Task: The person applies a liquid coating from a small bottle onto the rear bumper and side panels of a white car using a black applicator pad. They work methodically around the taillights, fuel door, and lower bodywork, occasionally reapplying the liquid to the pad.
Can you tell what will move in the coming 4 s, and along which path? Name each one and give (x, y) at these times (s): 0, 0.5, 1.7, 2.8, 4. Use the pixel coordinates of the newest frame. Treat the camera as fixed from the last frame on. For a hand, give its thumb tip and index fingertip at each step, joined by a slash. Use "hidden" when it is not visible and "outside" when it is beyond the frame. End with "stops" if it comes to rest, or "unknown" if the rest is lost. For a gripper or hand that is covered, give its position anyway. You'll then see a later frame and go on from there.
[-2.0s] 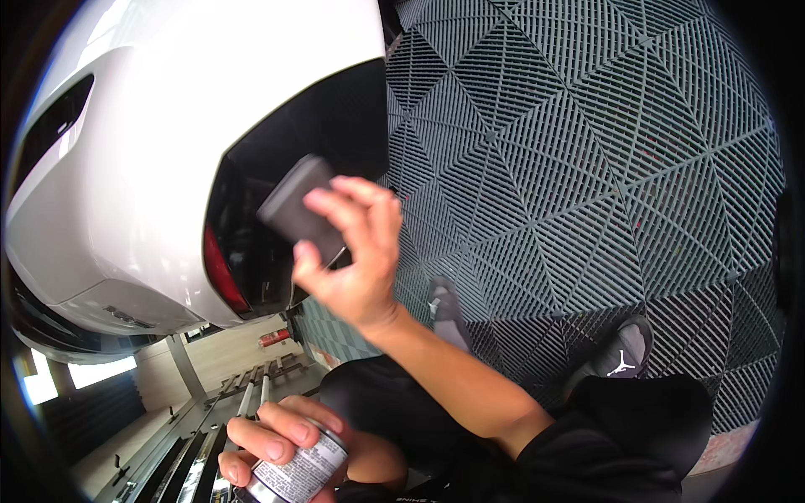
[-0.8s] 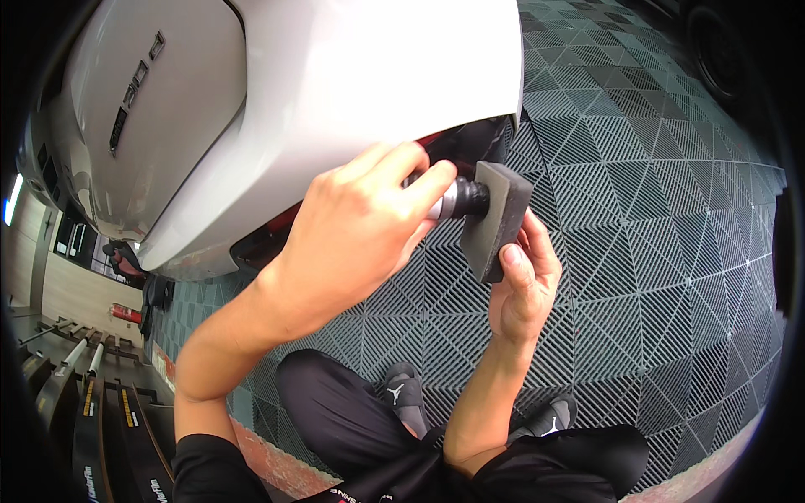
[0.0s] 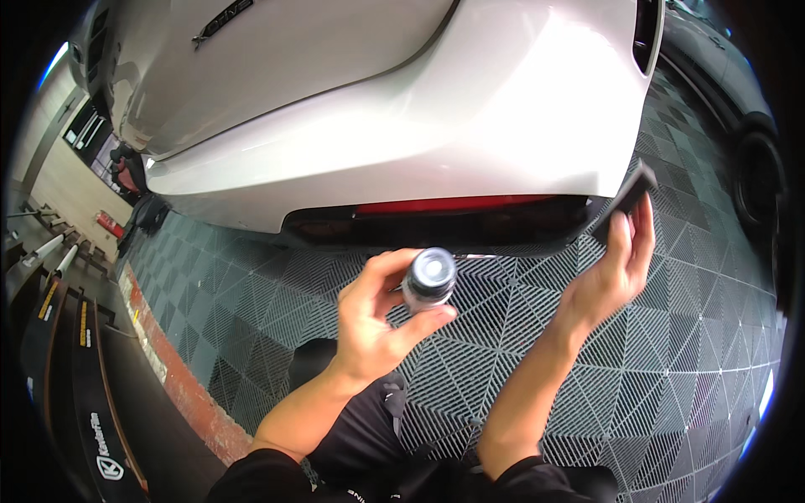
black foam applicator pad: (625, 202) (464, 148) outside hidden (603, 107)
small coating bottle: (429, 280) (410, 364) (452, 324) (436, 326) (430, 353)
left hand: (447, 317)/(420, 257) (432, 397)/(414, 329) (465, 351)/(458, 299) (450, 353)/(444, 300) (455, 392)/(434, 323)
right hand: (622, 217)/(640, 199) (466, 190)/(474, 139) unknown

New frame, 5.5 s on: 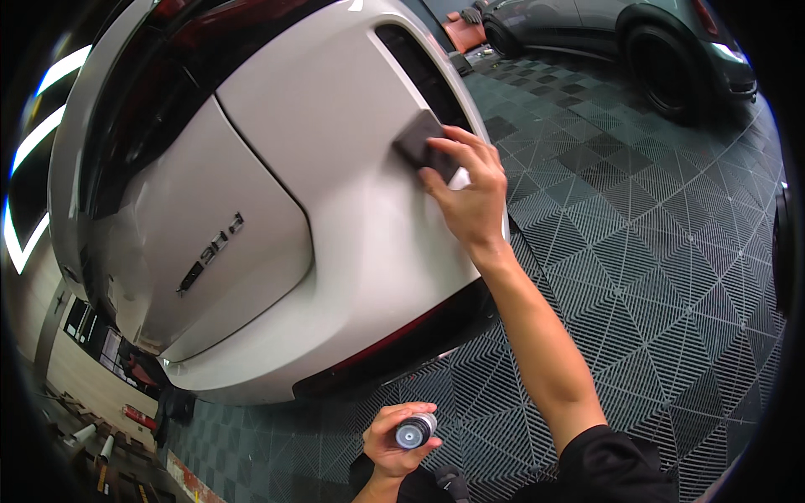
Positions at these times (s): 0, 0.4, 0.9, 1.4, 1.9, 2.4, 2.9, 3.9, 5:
black foam applicator pad: (428, 148) (351, 25) (371, 55) (353, 36) (363, 65) (261, 143) (241, 160) (368, 14) (354, 8)
small coating bottle: (416, 430) (417, 416) (341, 410) hidden hidden hidden hidden hidden hidden
left hand: (447, 445)/(407, 411) (447, 429)/(408, 399) (407, 462)/(332, 359) unknown
right hand: (429, 175)/(433, 145) (372, 44)/(347, 19) (372, 89)/(367, 41) (327, 43)/(375, 37) (337, 66)/(383, 66) (241, 158)/(284, 127) (224, 166)/(271, 139) (350, 43)/(366, 8) (342, 32)/outside

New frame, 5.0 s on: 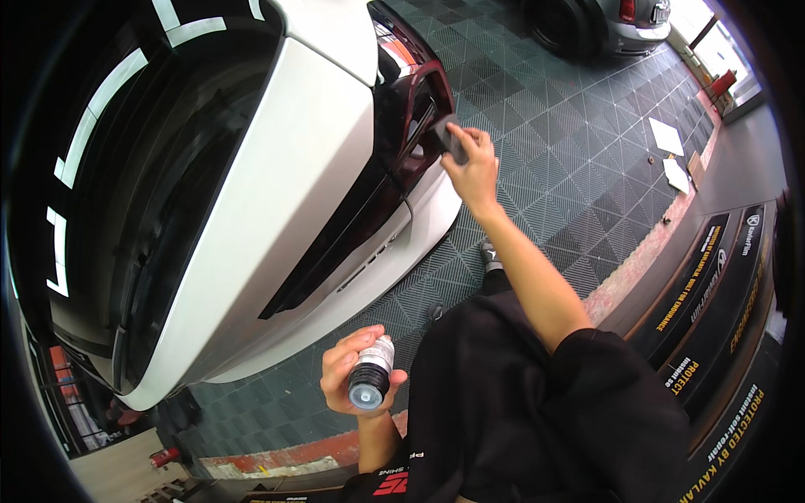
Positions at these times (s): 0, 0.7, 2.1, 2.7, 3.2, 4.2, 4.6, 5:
black foam applicator pad: (452, 140) (389, 214) (381, 58) (356, 98) (348, 30) (409, 92) (404, 176) (407, 111)
small coating bottle: (371, 371) (437, 335) (413, 300) (444, 236) (434, 228) (401, 299) (421, 306) (430, 255)
left hand: (413, 377)/(347, 356) (477, 347)/(413, 311) (458, 307)/(387, 278) (490, 242)/(418, 214) (480, 234)/(405, 211) (449, 314)/(370, 277) (463, 326)/(390, 280) (474, 271)/(398, 233)
right hand: (448, 158)/(451, 127) (398, 237)/(384, 212) (394, 71)/(370, 50) (385, 117)/(351, 93) (359, 37)/(348, 25) (398, 102)/(415, 87) (401, 171)/(413, 174) (416, 133)/(413, 105)

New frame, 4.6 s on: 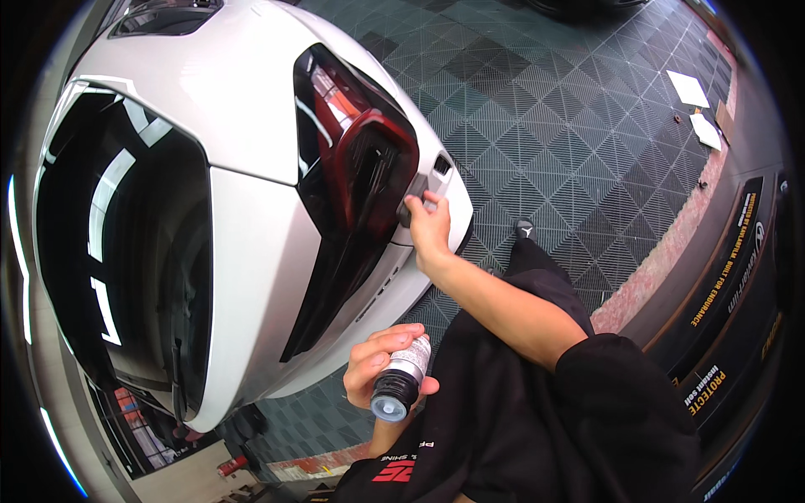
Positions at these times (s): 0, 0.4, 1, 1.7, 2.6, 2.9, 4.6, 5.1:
black foam applicator pad: (414, 200) (399, 139) (330, 92) (355, 113) (409, 202) (390, 168) (491, 188) (614, 163)
small coating bottle: (402, 375) (408, 331) (414, 160) (412, 114) (425, 150) (400, 158) (443, 214) (605, 146)
left hand: (444, 387)/(373, 357) (454, 338)/(376, 315) (476, 166)/(370, 153) (469, 127)/(366, 103) (482, 156)/(386, 138) (451, 148)/(379, 147) (469, 233)/(426, 207) (601, 168)/(609, 130)
right hand: (408, 197)/(424, 194) (413, 160)/(403, 132) (341, 104)/(332, 87) (366, 127)/(359, 113) (406, 207)/(417, 196) (388, 172)/(396, 161) (523, 175)/(485, 179) (629, 168)/(610, 151)

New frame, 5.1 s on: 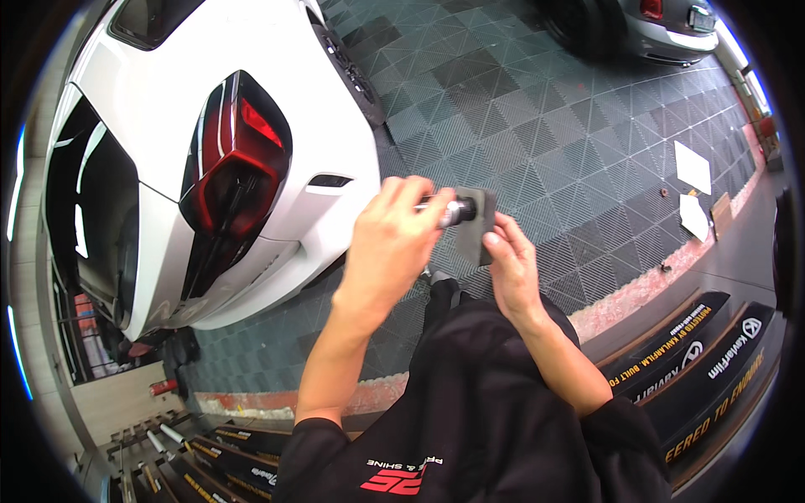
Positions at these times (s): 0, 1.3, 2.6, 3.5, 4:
black foam applicator pad: (474, 226) (396, 137) (309, 132) (289, 147) (297, 186)
small coating bottle: (443, 211) (378, 142) (410, 199) stops
left hand: (433, 232)/(448, 196) (382, 155)/(371, 137) (416, 192)/(404, 197) stops
right hand: (488, 238)/(480, 211) (403, 133)/(393, 136) (311, 140)/(307, 122) (294, 158)/(285, 134) (300, 190)/(288, 180)

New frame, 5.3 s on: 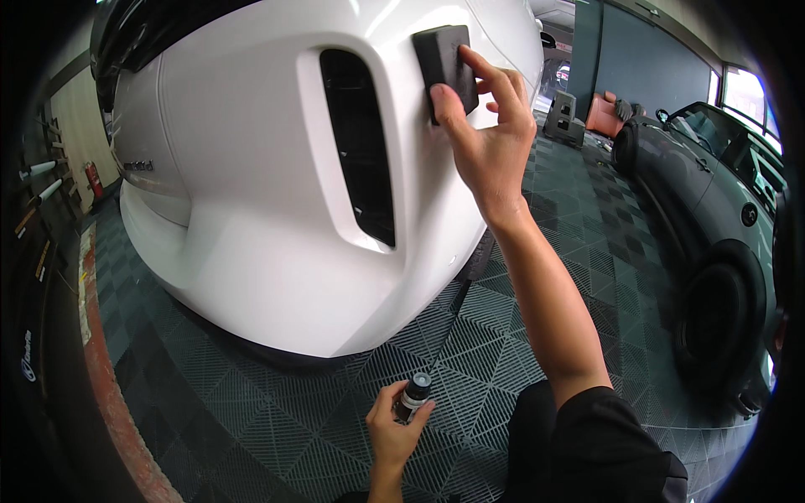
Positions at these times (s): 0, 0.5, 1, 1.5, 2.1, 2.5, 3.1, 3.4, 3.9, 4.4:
black foam applicator pad: (445, 73) (515, 100) (487, 129) (434, 160) (521, 114) (469, 180) (453, 202) (506, 136) (529, 102) (481, 206)
small coating bottle: (413, 397) (404, 398) (400, 405) (398, 396) (410, 402) (411, 414) (403, 407) (398, 404) (412, 394) (429, 400)
left hand: (431, 402)/(408, 384) (422, 402)/(399, 385) (421, 409)/(390, 392) (419, 399)/(388, 382) (433, 406)/(402, 389) (441, 416)/(402, 396) (429, 409)/(388, 393) (418, 405)/(382, 389) (436, 395)/(391, 387) (448, 401)/(411, 390)
right hand: (438, 95)/(462, 55) (511, 101)/(524, 93) (475, 140)/(492, 123) (422, 193)/(449, 153) (519, 119)/(528, 111) (457, 196)/(478, 176) (442, 229)/(464, 202) (500, 151)/(511, 134) (527, 104)/(534, 93) (482, 218)/(490, 201)

